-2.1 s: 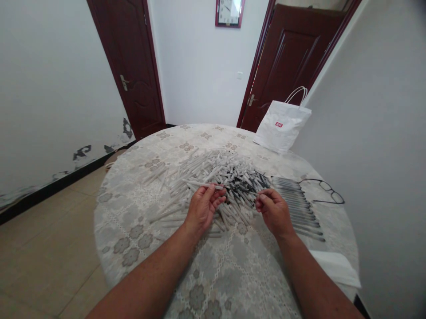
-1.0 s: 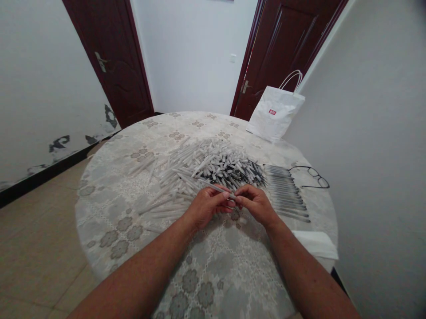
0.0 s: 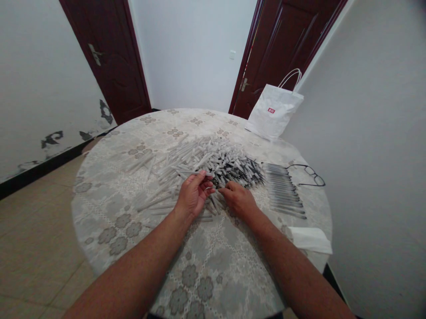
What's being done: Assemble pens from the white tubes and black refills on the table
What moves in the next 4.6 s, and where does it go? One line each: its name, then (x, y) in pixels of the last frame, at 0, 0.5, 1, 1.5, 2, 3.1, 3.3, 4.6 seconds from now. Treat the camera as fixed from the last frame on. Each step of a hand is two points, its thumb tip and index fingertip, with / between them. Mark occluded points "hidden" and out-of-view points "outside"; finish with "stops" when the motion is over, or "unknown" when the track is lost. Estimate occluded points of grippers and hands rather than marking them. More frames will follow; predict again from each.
white pen tube: (194, 174) (194, 175) (199, 176) (209, 178) (209, 179) (212, 181) stops
left hand: (206, 173)/(205, 176) (207, 174)/(206, 178) (213, 176)/(214, 179) (218, 180)/(218, 180) (220, 182)/(221, 181) (224, 185)/(225, 185) stops
right hand: (225, 194)/(220, 193) (222, 190)/(223, 192) (227, 185)/(228, 184) (230, 186)/(231, 184) (228, 188)/(228, 186) (230, 190)/(228, 193) (232, 188)/(230, 199) (231, 191)/(228, 192)

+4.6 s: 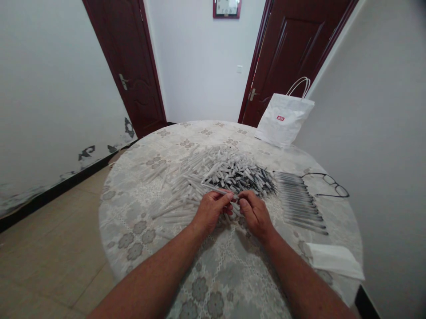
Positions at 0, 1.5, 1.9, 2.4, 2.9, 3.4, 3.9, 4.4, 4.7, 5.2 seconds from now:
white pen tube: (221, 192) (253, 182) (256, 184) (257, 182) (258, 180) (242, 188) (239, 189) (233, 189) (235, 189) (236, 190)
left hand: (233, 194)/(234, 196) (223, 191)/(224, 188) (236, 205)/(235, 204) (241, 208)/(237, 208) (231, 185)/(232, 191) (223, 189)/(222, 184) (221, 188)/(221, 184) (218, 186)/(218, 182) (221, 185)/(220, 181) (224, 186)/(223, 183)
right hand: (241, 201)/(238, 202) (268, 186)/(266, 183) (275, 187)/(271, 182) (274, 185)/(270, 181) (273, 184)/(268, 181) (263, 187)/(261, 186) (258, 192)/(256, 190) (251, 194)/(247, 191) (251, 191)/(249, 191) (251, 190)/(250, 194)

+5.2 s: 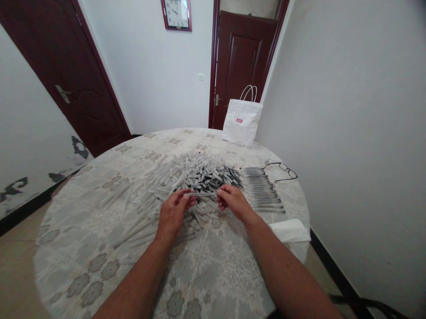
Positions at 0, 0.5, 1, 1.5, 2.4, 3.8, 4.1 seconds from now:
white pen tube: (204, 195) (224, 193) (253, 175) (253, 173) hidden hidden hidden
left hand: (190, 195)/(190, 191) (207, 208)/(207, 199) (224, 233)/(223, 237) (225, 233)/(222, 237) (222, 226)/(224, 227) (194, 197)/(199, 203) (193, 198)/(200, 201)
right hand: (217, 192)/(218, 196) (232, 196)/(230, 196) (260, 179)/(259, 178) (257, 178)/(257, 177) (231, 205)/(231, 206) (214, 201)/(214, 201) (221, 197)/(217, 196)

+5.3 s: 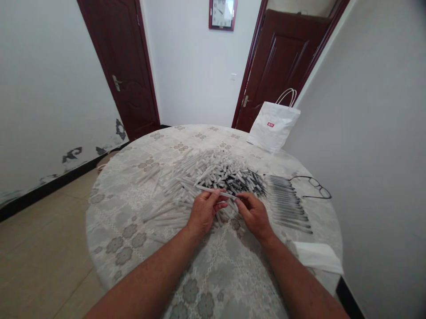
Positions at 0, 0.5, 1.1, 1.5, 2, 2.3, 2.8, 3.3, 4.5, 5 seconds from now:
white pen tube: (217, 192) (214, 192) (211, 188) (215, 184) (212, 184) (211, 185) (213, 188) (216, 190) (216, 191) (218, 192)
thin black pen refill: hidden (240, 198) (254, 193) (259, 190) (257, 191) (255, 192) (246, 193) hidden hidden hidden
left hand: (220, 191)/(223, 192) (221, 191)/(224, 193) (213, 186)/(215, 189) (219, 183)/(221, 185) (214, 183)/(217, 184) (214, 184)/(216, 185) (218, 187)/(221, 187) (220, 191)/(223, 193) (222, 192)/(225, 194) (224, 194)/(225, 194)
right hand: (238, 202)/(236, 199) (246, 200)/(244, 198) (263, 194)/(260, 195) (268, 192)/(264, 193) (265, 192)/(263, 194) (265, 193)/(263, 194) (258, 196)/(254, 195) (255, 193)/(252, 190) (247, 195)/(245, 197) (238, 201)/(237, 198)

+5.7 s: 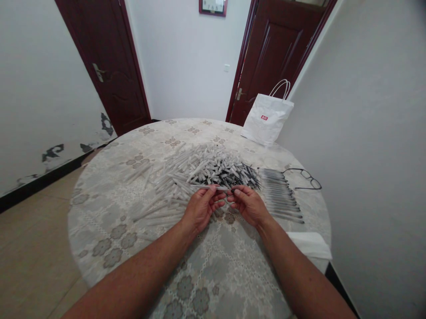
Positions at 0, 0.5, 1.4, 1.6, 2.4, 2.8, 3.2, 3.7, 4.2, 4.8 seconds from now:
left hand: (217, 187)/(218, 187) (219, 189)/(220, 188) (219, 189)/(222, 191) (219, 190)/(222, 192) (222, 193)/(226, 194) (221, 191)/(225, 194) (222, 191)/(224, 193) (223, 192)/(225, 194) stops
right hand: (235, 192)/(234, 189) (234, 192)/(233, 190) (232, 195)/(232, 192) (233, 196)/(232, 193) (235, 195)/(235, 207) (234, 198)/(233, 200) (234, 197)/(232, 198) (235, 195)/(234, 202) (235, 196)/(232, 198) (236, 198)/(235, 203)

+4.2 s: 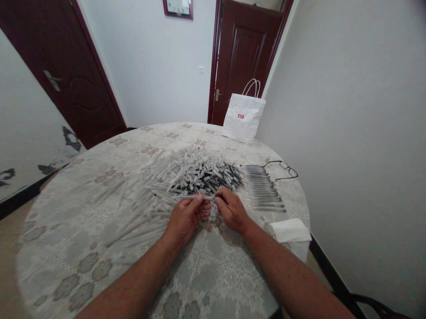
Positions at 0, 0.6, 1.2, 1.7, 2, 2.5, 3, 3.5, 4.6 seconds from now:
white pen tube: (198, 197) (198, 198) (197, 198) (201, 199) (224, 179) (222, 181) (220, 183) (219, 184) (217, 186)
left hand: (203, 197)/(206, 198) (203, 198)/(207, 201) (204, 199)/(208, 202) (210, 200)/(212, 204) (202, 197)/(201, 198) (193, 197)/(193, 190) (192, 194)/(193, 193) (192, 194)/(194, 191) (190, 194)/(190, 189)
right hand: (217, 200)/(215, 201) (218, 201)/(217, 206) (218, 200)/(219, 208) (218, 202)/(214, 201) (237, 183)/(233, 181) (237, 184)/(232, 183) (235, 185)/(231, 184) stops

